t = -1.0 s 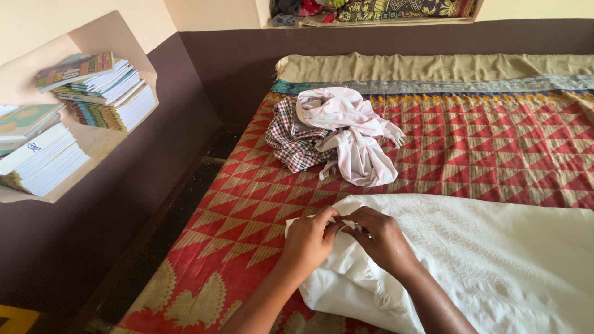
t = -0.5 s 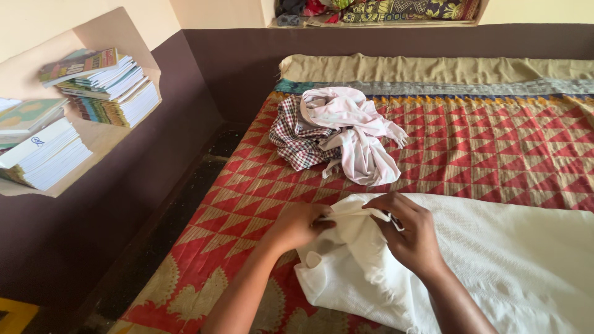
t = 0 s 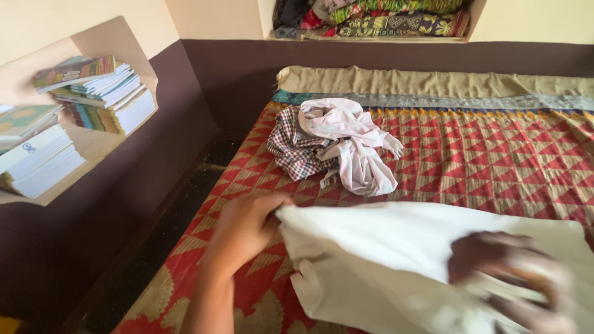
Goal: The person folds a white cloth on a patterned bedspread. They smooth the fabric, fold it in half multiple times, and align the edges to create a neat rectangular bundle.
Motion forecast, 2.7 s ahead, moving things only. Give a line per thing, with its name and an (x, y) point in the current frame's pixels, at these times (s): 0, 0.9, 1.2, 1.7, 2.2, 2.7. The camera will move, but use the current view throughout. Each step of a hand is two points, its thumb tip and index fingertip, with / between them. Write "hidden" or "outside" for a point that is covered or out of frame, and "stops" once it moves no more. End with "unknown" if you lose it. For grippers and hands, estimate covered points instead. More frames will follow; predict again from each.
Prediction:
white fringed cloth: (422, 264) (419, 256) (412, 251) (421, 257) (435, 263) (462, 275)
left hand: (282, 224)/(291, 210) (309, 229)/(309, 231) (305, 228)/(307, 235) (321, 201)/(318, 185) (318, 200)/(307, 184) (370, 267)/(370, 237)
right hand: (469, 266)/(460, 246) (334, 231)/(332, 222) (296, 277)/(292, 270) (297, 305)/(287, 287) (295, 316)/(281, 291) (419, 286)/(417, 261)

